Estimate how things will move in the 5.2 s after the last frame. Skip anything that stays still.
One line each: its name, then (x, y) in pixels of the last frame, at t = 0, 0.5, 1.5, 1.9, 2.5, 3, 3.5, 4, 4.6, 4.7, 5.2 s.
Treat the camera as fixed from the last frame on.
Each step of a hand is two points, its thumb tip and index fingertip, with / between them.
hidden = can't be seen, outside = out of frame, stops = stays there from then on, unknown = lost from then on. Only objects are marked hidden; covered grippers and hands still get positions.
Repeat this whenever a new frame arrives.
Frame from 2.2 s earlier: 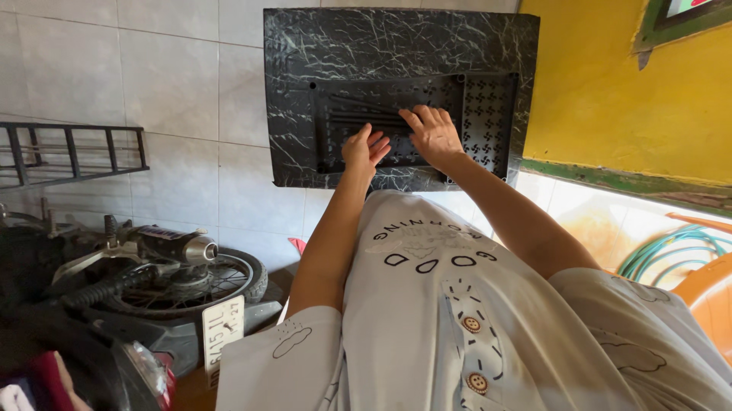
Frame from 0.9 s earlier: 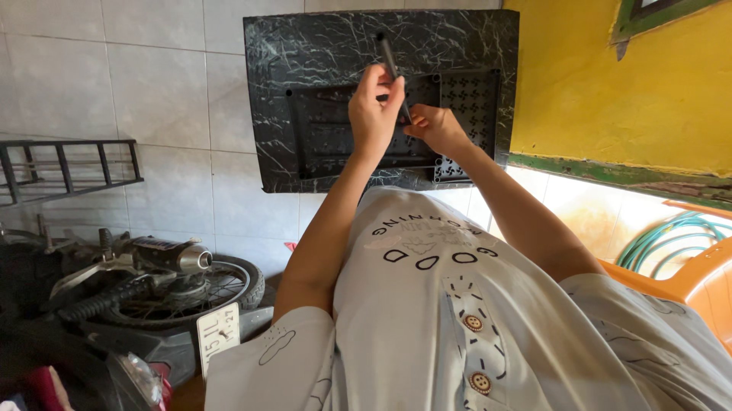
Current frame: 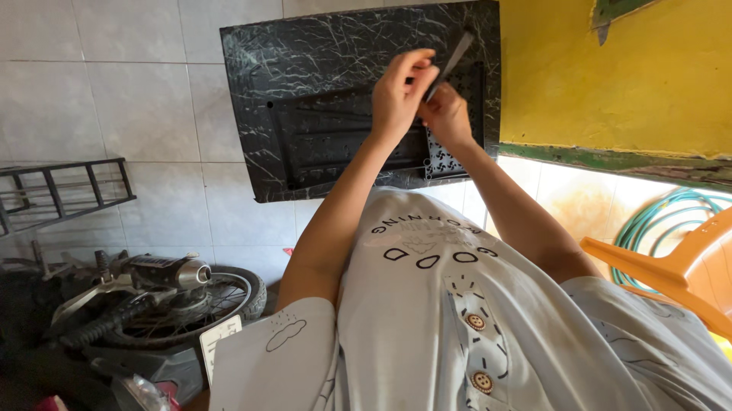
black tube: (447, 69) (478, 55) (441, 74) (443, 71) (445, 65) (442, 70) (448, 55) stops
black tube: hidden hidden hidden hidden hidden hidden hidden (365, 131) (338, 116) (332, 122) (332, 83)
left hand: (432, 73)/(430, 56) (415, 88)/(417, 84) (419, 84)/(418, 71) (417, 86)/(420, 78) (419, 85)/(411, 84) (418, 88)/(413, 81) (367, 106)/(364, 99) (344, 134)/(349, 127) (315, 121)/(285, 115) (328, 120)/(308, 106) (270, 102)/(260, 89)
right hand: (419, 101)/(423, 96) (435, 70)/(438, 67) (419, 70)/(424, 78) (420, 71)/(422, 76) (414, 61)/(422, 73) (420, 63)/(422, 78) (424, 110)/(430, 101) (392, 135)/(384, 126) (387, 136)/(384, 125) (379, 137)/(376, 126) (314, 111)/(319, 112)

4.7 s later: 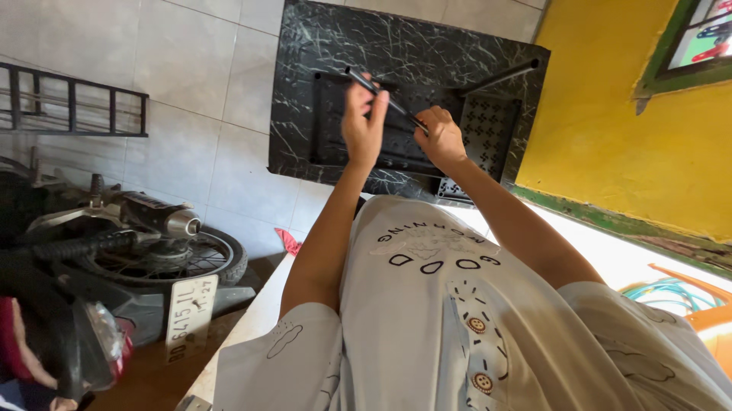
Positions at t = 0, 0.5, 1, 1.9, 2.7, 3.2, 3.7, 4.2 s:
black tube: (387, 99) (389, 61) (352, 31) (306, 41) (304, 38) (317, 48) stops
black tube: hidden hidden hidden hidden hidden (377, 107) (412, 125) (416, 117)
black perforated plastic tray: (383, 126) (383, 126) (393, 114) (396, 116) (392, 115) (400, 119) stops
left hand: (383, 96)/(368, 78) (336, 62)/(331, 47) (322, 80)/(320, 54) (326, 81)/(324, 60) (325, 77)/(322, 60) (320, 79)/(312, 68) (389, 126)/(394, 110) (417, 119)/(414, 98)
right hand: (420, 130)/(419, 119) (367, 88)/(370, 91) (327, 48)/(328, 52) (319, 64)/(315, 56) (308, 52)/(316, 55) (387, 92)/(382, 91) (436, 137)/(433, 127) (444, 144)/(447, 131)

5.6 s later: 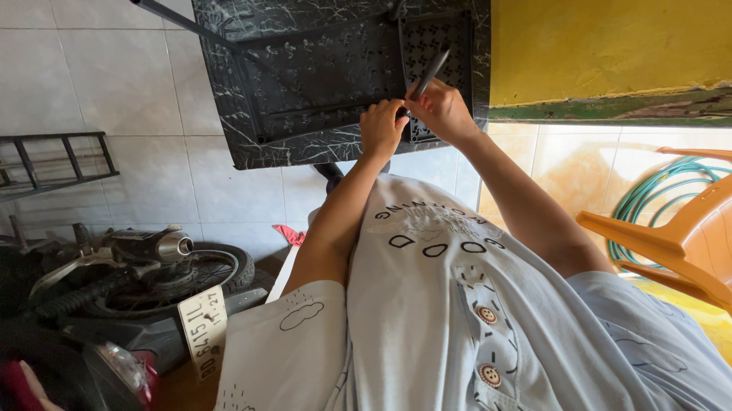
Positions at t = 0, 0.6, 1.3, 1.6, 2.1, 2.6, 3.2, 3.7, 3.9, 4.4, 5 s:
black tube: (423, 83) (411, 110) (423, 105) (422, 103) (390, 80) stops
black tube: (320, 111) (320, 111) (320, 111) (320, 111) (320, 111) (295, 103) (273, 86) (228, 72) (234, 73) (250, 71) (224, 108)
black perforated plastic tray: (323, 78) (319, 81) (320, 83) (322, 76) (326, 70) (326, 70) (331, 65) (327, 59) stops
left hand: (406, 119)/(401, 102) (399, 118)/(398, 115) (401, 118)/(398, 112) (402, 116)/(400, 98) (330, 123)/(326, 121) (239, 119)/(227, 110) (256, 129)/(244, 120) (259, 123)/(250, 109) (262, 123)/(255, 108) (261, 127)/(247, 108) (263, 127)/(245, 104)
right hand: (408, 103)/(411, 98) (398, 106)/(407, 113) (399, 102)/(408, 111) (402, 117)/(408, 103) (364, 129)/(369, 125) (293, 109)/(282, 94) (271, 92)/(260, 80) (228, 78)/(234, 70) (237, 93)/(240, 88) (242, 100)/(248, 99) (233, 123)/(235, 118)

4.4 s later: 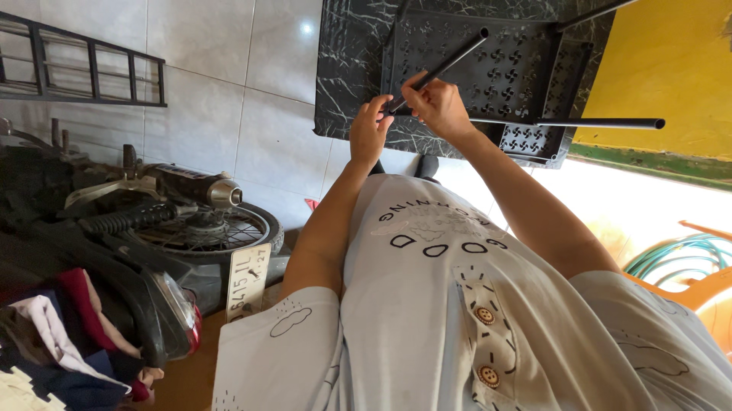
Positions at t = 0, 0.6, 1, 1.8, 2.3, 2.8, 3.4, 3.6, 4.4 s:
black tube: (599, 122) (599, 122) (599, 122) (599, 122) (599, 122) (599, 122) (650, 112) (627, 112) (611, 104)
black tube: (437, 71) (405, 102) (404, 114) (398, 113) (399, 111) (437, 96) stops
black perforated plastic tray: (471, 67) (471, 67) (470, 69) (464, 71) (464, 69) (467, 69) (489, 55) (472, 55) (452, 54)
left hand: (393, 118)/(390, 96) (391, 117)/(385, 91) (393, 116)/(383, 91) (396, 113)/(381, 91) (391, 112)/(381, 89) (400, 116)/(384, 106) (532, 126)/(527, 123) (554, 135)/(551, 132) (538, 119)/(528, 102)
right hand: (407, 93)/(408, 92) (393, 114)/(394, 108) (391, 118)/(392, 115) (385, 118)/(389, 113) (385, 118)/(389, 114) (414, 113)/(414, 98) (550, 122)/(551, 116) (577, 128)/(578, 122) (581, 108)/(580, 103)

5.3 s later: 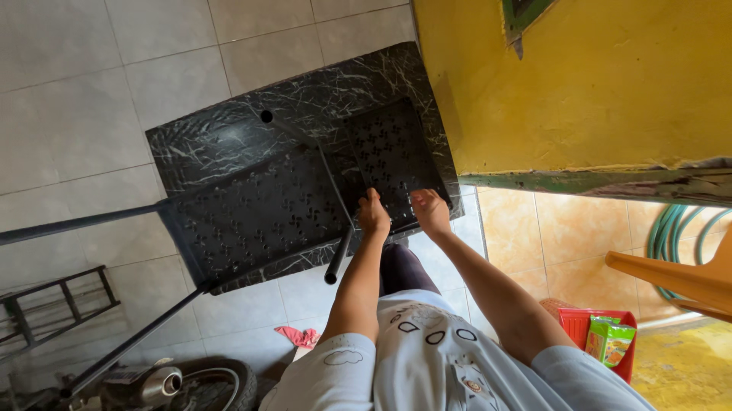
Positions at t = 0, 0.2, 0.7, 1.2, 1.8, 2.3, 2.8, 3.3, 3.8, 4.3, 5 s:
black perforated plastic tray: (392, 160) (395, 166) (439, 168) (490, 179) (284, 258) (145, 236) (158, 203) (258, 211) (261, 267) (263, 267) (259, 258)
left hand: (376, 204)/(376, 196) (386, 210)/(381, 198) (420, 237)/(424, 221) (463, 287)/(471, 272) (343, 337)/(325, 331) (249, 326)/(214, 321) (268, 332)/(194, 310) (15, 371)/outside (181, 265)/(136, 236) (311, 140)/(289, 170) (338, 121)/(327, 144)
right hand: (414, 200)/(413, 194) (421, 201)/(420, 192) (469, 210)/(468, 200) (540, 243)/(528, 240) (433, 314)/(425, 341) (315, 265)/(364, 222) (340, 226)/(369, 160) (389, 217)/(388, 152) (380, 233)/(368, 171) (366, 230)/(353, 170) (352, 220)/(339, 161)

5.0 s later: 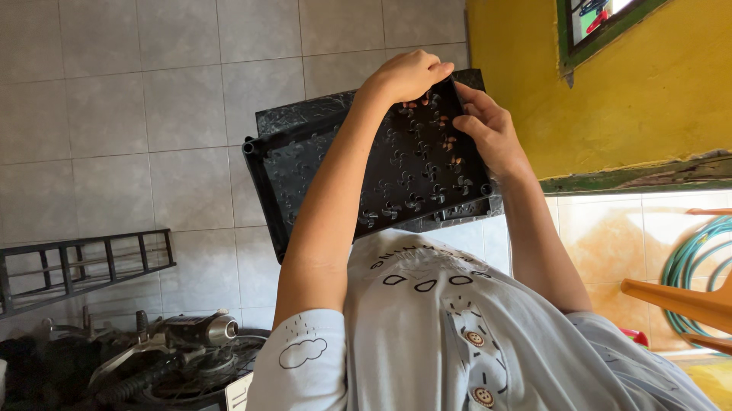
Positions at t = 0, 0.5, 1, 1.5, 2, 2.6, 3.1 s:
right hand: (458, 121)/(451, 85) (456, 123)/(450, 86) (457, 113)/(448, 93) (449, 96)/(442, 90) (442, 96)/(438, 91) (465, 82)/(439, 83) (446, 73)/(426, 85)

